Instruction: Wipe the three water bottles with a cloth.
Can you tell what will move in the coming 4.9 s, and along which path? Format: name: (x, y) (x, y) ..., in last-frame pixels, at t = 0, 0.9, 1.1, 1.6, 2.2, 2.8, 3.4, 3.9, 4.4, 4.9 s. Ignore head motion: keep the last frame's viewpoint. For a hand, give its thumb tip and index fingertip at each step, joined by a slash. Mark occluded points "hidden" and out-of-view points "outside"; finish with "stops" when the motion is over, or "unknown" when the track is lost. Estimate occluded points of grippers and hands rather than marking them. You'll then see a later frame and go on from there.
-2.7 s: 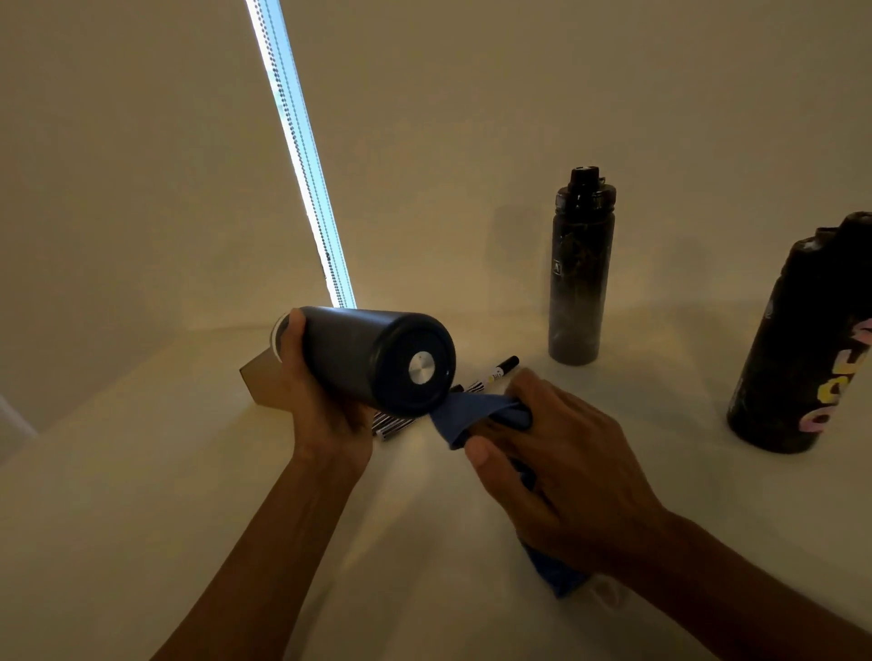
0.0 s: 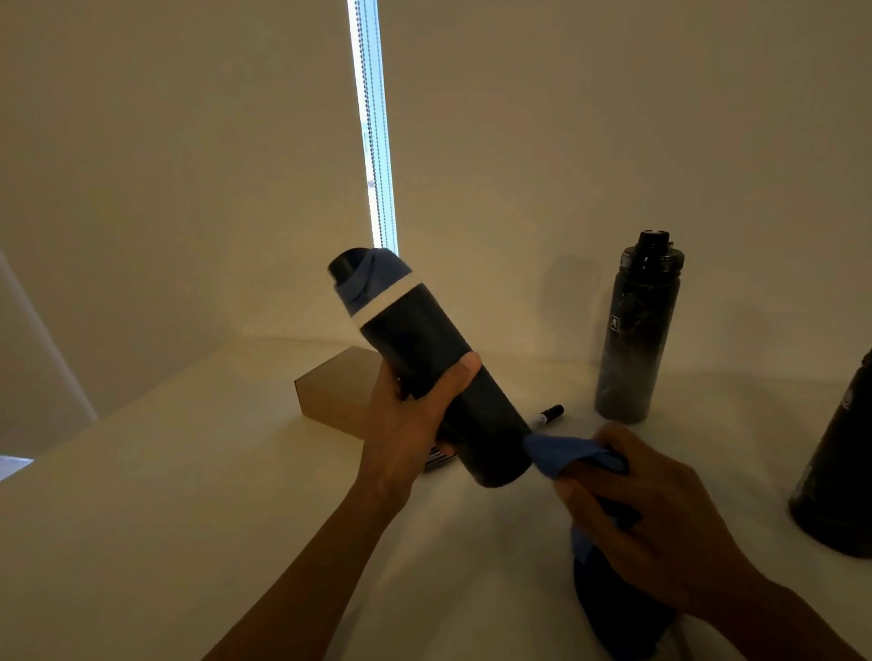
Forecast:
navy bottle with blue lid and white band: (429, 365) (558, 392) (578, 390) (574, 393) (603, 378) (569, 347) (540, 328) stops
black-to-grey gradient bottle: (638, 330) (638, 330) (638, 330) (638, 330) (638, 330) (638, 330) (638, 330) (638, 330) (633, 326) (599, 347)
blue cloth: (595, 525) (658, 564) stops
white marker with black cap: (537, 421) hidden hidden hidden (516, 431) (486, 432) (481, 426) (490, 425) (484, 423) (443, 433)
left hand: (477, 363)/(433, 348) (596, 420)/(515, 360) (573, 421)/(530, 372) (482, 431)/(480, 424) (513, 442)/(490, 440) (494, 445)/(480, 428) (475, 438)/(480, 430) (493, 426)/(488, 422) (504, 425)/(495, 417) (558, 472)/(533, 410)
right hand: (567, 496)/(553, 489) (590, 482)/(605, 447) (567, 481)/(592, 399) (542, 467)/(585, 407) (570, 444)/(612, 400) (552, 407)/(587, 378) (536, 386)/(565, 370) (630, 399)/(683, 386) (604, 379)/(646, 360) (560, 418)/(590, 388)

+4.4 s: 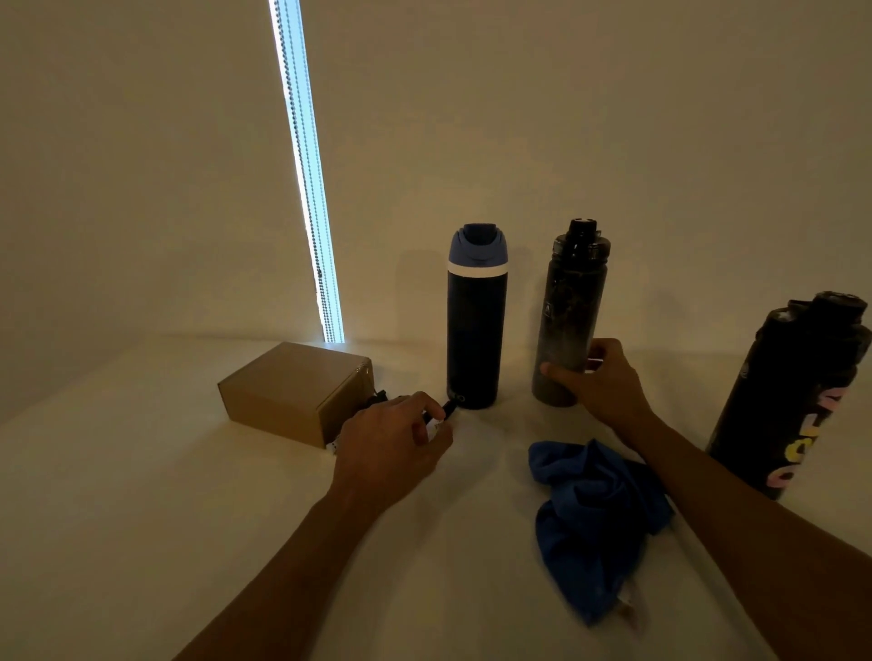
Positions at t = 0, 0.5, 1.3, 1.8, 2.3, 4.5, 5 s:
black-to-grey gradient bottle: (571, 315) (543, 340) (468, 328) (483, 339) (473, 337) hidden (500, 376)
blue cloth: (595, 518) (595, 518) (600, 531) (602, 514) (583, 529) (531, 515) (543, 482)
white marker with black cap: (431, 418) (389, 432) hidden hidden hidden hidden hidden
left hand: (451, 418)/(442, 410) (505, 462)/(479, 402) (472, 434)/(440, 383) (488, 446)/(457, 399) (463, 429)/(435, 389) unknown
right hand: (545, 367)/(581, 346) (506, 409)/(532, 377) (565, 435)/(588, 442) (574, 387)/(588, 414) (559, 463)/(593, 477) (520, 465)/(471, 423) (530, 405)/(524, 349)

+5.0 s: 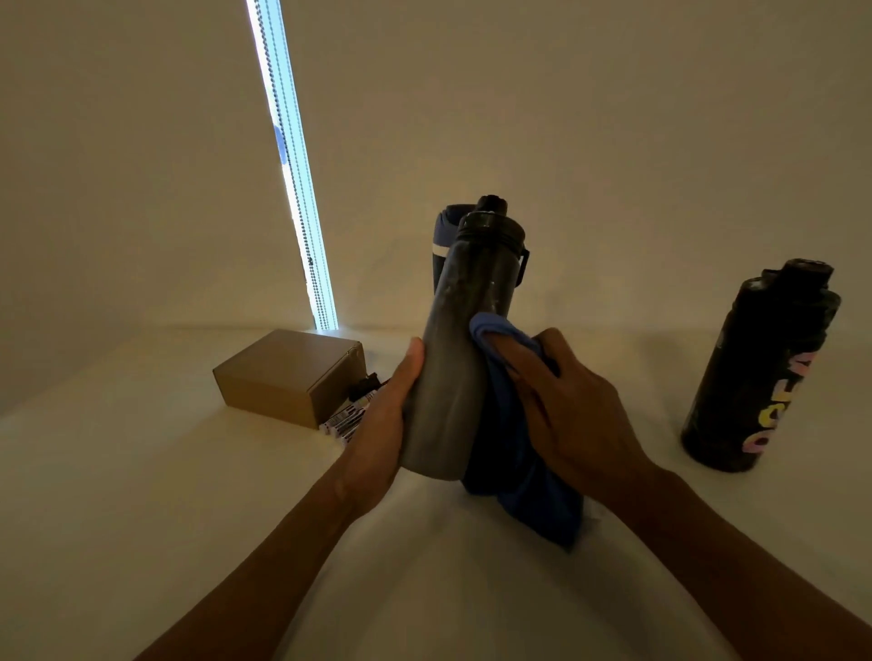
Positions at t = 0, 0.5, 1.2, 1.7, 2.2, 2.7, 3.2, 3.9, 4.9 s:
black-to-grey gradient bottle: (463, 341) (444, 337) (440, 330) (486, 372) (440, 340) (457, 348) (468, 358) (446, 338) (437, 346)
blue cloth: (511, 443) (495, 437) (529, 419) (551, 407) (447, 418) (500, 434) (513, 424) (461, 427) (431, 456)
left hand: (417, 358)/(435, 371) (394, 346)/(426, 355) (397, 339)/(432, 365) (441, 362)/(456, 382) (406, 335)/(434, 362) (407, 358)/(437, 367) (418, 366)/(446, 377) (393, 353)/(418, 362) (384, 352)/(423, 368)
right hand: (509, 377)/(502, 323) (496, 390)/(476, 344) unknown

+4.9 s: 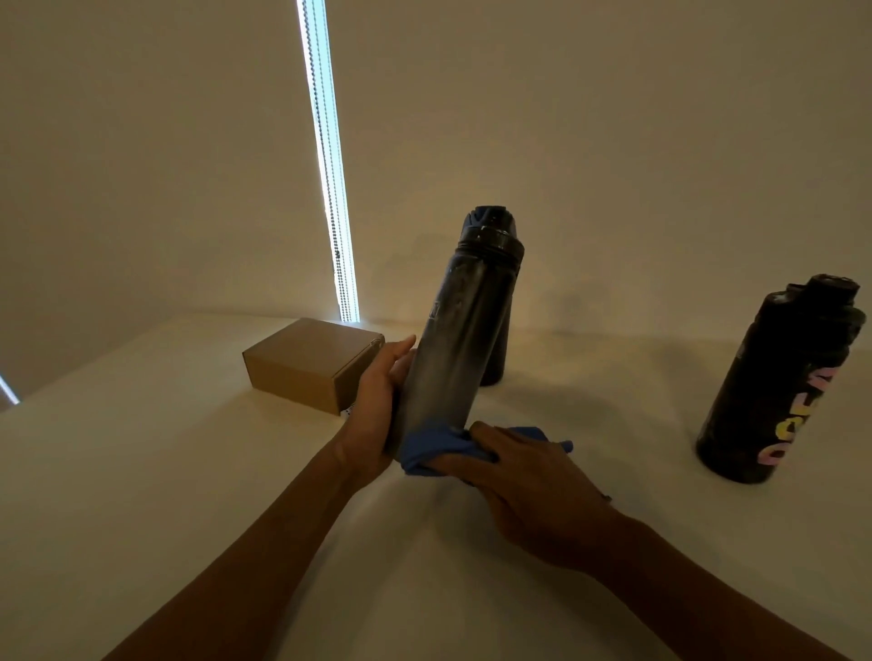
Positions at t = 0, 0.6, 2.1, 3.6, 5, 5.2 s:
black-to-grey gradient bottle: (458, 341) (460, 344) (465, 349) (477, 362) (461, 363) (472, 382)
blue cloth: (447, 444) (475, 421) (502, 439) (508, 438) (489, 444) (517, 427)
left hand: (406, 344)/(444, 361) (414, 347)/(441, 362) (420, 351)/(451, 362) (440, 357)/(465, 377) (417, 352)/(445, 368) (442, 358)/(467, 387)
right hand: (471, 475)/(423, 444) (486, 470)/(454, 420) (506, 424)/(469, 389) (506, 424)/(489, 387) (484, 473)/(464, 422) (517, 404)/(509, 374)

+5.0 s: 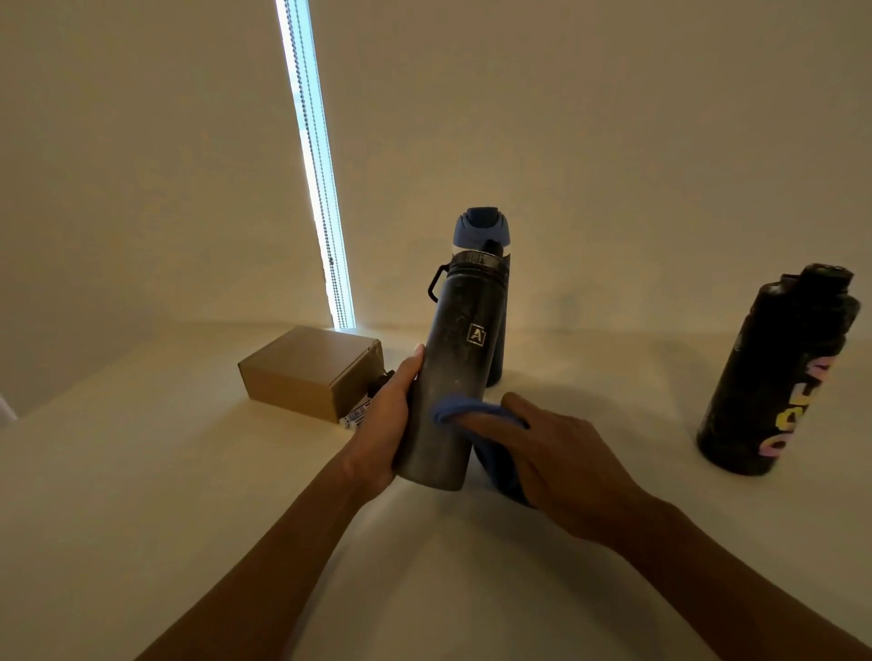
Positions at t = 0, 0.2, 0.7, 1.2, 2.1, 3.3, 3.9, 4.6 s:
black-to-grey gradient bottle: (459, 367) (471, 386) (469, 390) (457, 376) (459, 382) (472, 388) (449, 380) (460, 385)
blue cloth: (490, 447) (517, 429) (516, 443) (462, 456) (491, 451) (527, 413) (450, 490) (519, 410)
left hand: (414, 357)/(443, 372) (440, 362)/(466, 391) (436, 359)/(461, 383) (419, 357)/(450, 378) (426, 370)/(451, 378) (436, 361)/(464, 375) (405, 359)/(449, 376) (428, 358)/(454, 357)
right hand: (486, 477)/(464, 426) (517, 406)/(507, 376) (523, 411)/(487, 377) (487, 471)/(438, 445) (488, 448)/(460, 426) (547, 356)/(526, 325) (482, 490)/(431, 485) (532, 352)/(510, 332)

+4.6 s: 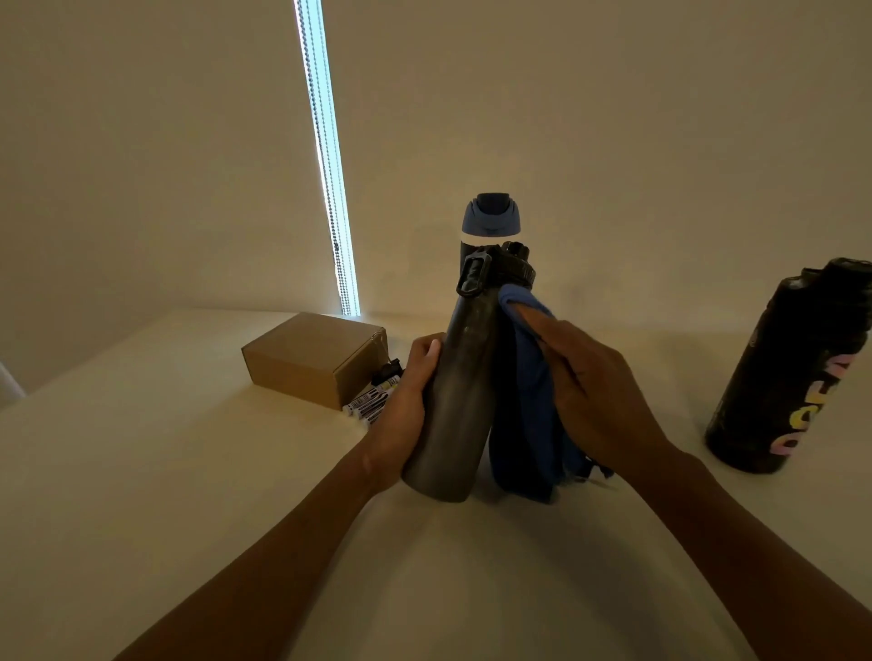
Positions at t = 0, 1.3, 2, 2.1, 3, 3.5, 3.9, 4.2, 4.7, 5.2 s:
blue cloth: (527, 402) (542, 401) (503, 438) (478, 429) (528, 404) (535, 401) (513, 423) (458, 451) (501, 440) (516, 401)
left hand: (435, 347)/(461, 346) (439, 347)/(462, 344) (430, 347)/(452, 352) (426, 348)/(447, 348) (426, 345)/(447, 335) (438, 350)/(474, 360) (438, 366)/(463, 372) (423, 349)/(456, 361) (432, 342)/(456, 354) (434, 339)/(453, 330)
right hand: (543, 343)/(521, 322) (564, 334)/(558, 312) (514, 422)/(472, 399) (505, 444)/(455, 428) (545, 348)/(539, 324) (533, 322)/(546, 319) (512, 361)/(477, 336) (487, 462)/(436, 452) (505, 415)/(469, 376) (514, 357)/(523, 334)

